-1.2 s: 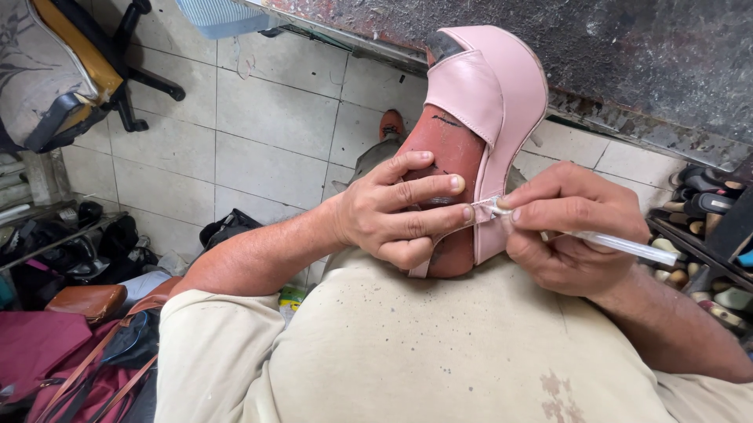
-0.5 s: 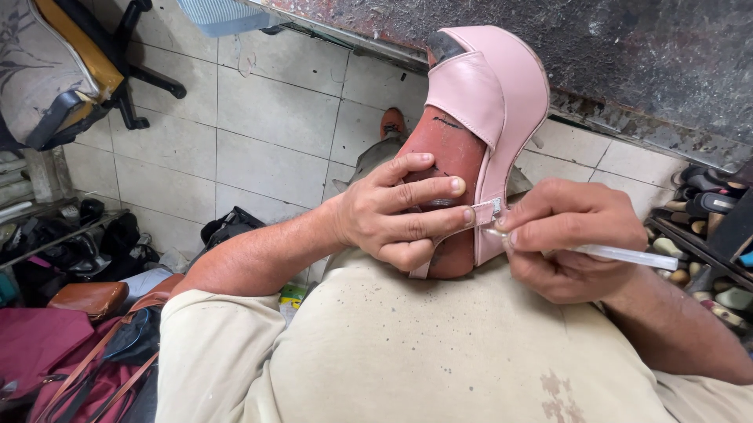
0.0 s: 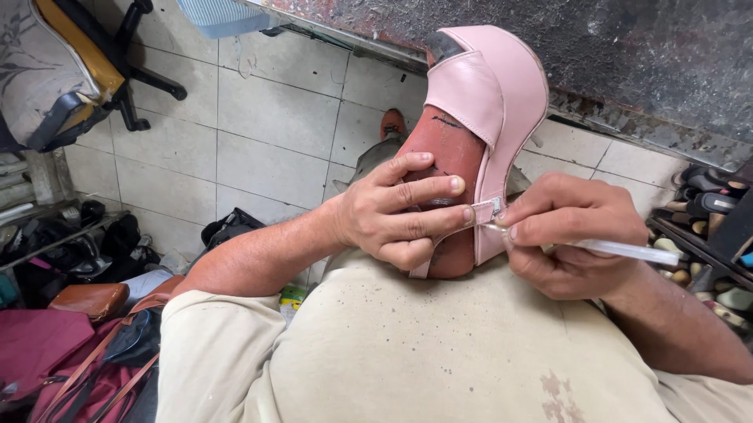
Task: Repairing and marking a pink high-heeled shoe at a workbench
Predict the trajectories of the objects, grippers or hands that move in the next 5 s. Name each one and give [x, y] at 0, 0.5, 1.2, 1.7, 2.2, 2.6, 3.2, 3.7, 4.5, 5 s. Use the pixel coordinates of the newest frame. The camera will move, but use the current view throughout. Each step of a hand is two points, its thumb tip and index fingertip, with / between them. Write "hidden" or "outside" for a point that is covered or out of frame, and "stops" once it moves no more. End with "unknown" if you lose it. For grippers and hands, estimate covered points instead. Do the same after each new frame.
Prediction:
clear white marking pen: [586, 244] [583, 227] [590, 225] [603, 230] [579, 270] [585, 268] [579, 271] [582, 271] [591, 249] [717, 187]
right hand: [509, 235]/[517, 235] [505, 211]/[515, 215] [513, 205]/[522, 214] [524, 206]/[535, 218] [510, 254]/[517, 252] [514, 249]/[520, 252] [509, 257]/[515, 254] [507, 256]/[515, 255] [511, 235]/[520, 234] [669, 178]/[653, 150]

